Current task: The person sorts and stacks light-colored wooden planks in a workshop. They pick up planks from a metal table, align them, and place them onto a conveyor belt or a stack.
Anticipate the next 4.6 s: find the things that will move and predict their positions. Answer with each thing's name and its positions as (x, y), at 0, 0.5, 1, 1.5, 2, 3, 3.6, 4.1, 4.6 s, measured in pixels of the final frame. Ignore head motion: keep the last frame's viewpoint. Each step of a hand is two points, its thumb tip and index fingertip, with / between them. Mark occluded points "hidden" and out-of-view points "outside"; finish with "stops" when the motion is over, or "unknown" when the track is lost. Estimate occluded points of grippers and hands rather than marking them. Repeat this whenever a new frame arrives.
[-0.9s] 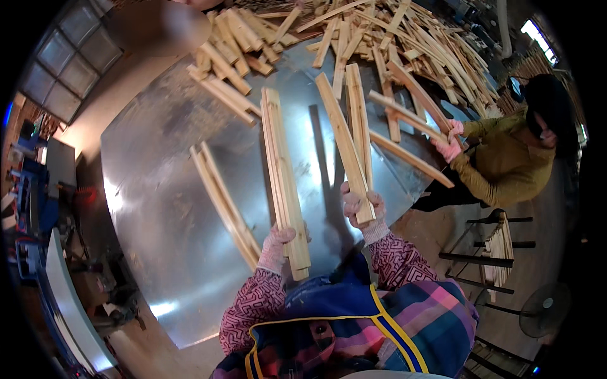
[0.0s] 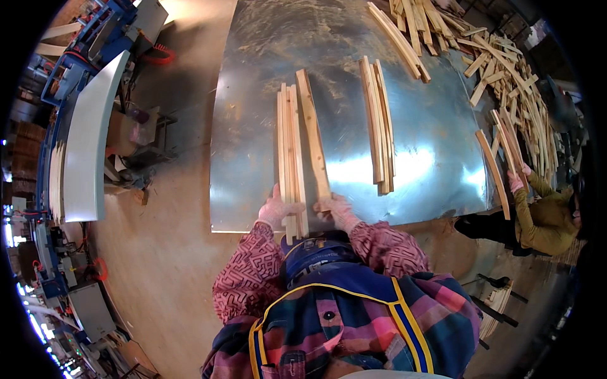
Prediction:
bundle of light wooden planks: (290, 159) (296, 140) (287, 152) (266, 166) (272, 169) (275, 162) (289, 178) (310, 180) (227, 198)
light wooden plank: (313, 137) (299, 154) hidden hidden hidden hidden hidden hidden hidden
light wooden plank: (395, 40) (394, 31) (329, 156) (312, 158) hidden hidden hidden hidden hidden
light wooden plank: hidden hidden hidden hidden hidden (304, 136) (377, 215) (380, 316) hidden
left hand: (303, 209)/(274, 186) (300, 215)/(271, 188) (292, 207)/(278, 188) (290, 218)/(283, 197) (289, 203)/(278, 186) (272, 202)/(264, 189) (289, 204)/(269, 171) (281, 208)/(258, 182) (245, 218)/(252, 215)
right hand: (322, 197)/(321, 200) (408, 59)/(406, 62) (321, 169)/(327, 175) (296, 181)/(319, 161) (307, 183)/(311, 179) (301, 178)/(309, 174) (345, 249)/(356, 244) (353, 314)/(356, 316) (307, 289)/(305, 290)

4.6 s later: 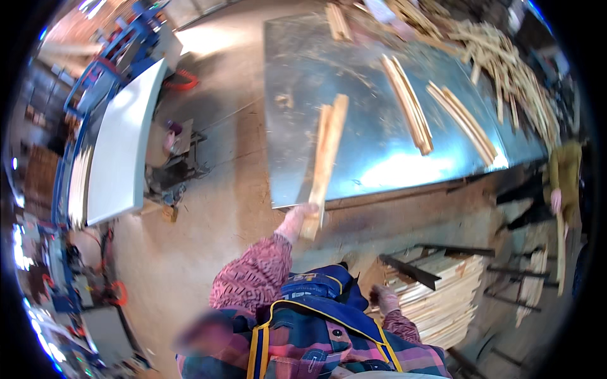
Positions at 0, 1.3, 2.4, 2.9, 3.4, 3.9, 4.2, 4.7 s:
bundle of light wooden planks: (324, 163) (70, 191) (59, 204) (58, 204) (54, 202) (54, 202) (54, 202) hidden
left hand: (316, 210)/(320, 210) (90, 216)/(83, 213) (87, 225)/(80, 218) (81, 222)/(75, 216) (67, 206)/(66, 204) (67, 211)/(64, 209) (103, 255)/(103, 254) (120, 285)/(123, 284)
right hand: (376, 284)/(373, 288) (101, 190)/(103, 186) (91, 202)/(98, 193) (97, 203)/(99, 192) (111, 212)/(111, 203) (108, 214)/(106, 206) (105, 216)/(103, 208) (105, 272)/(104, 269)

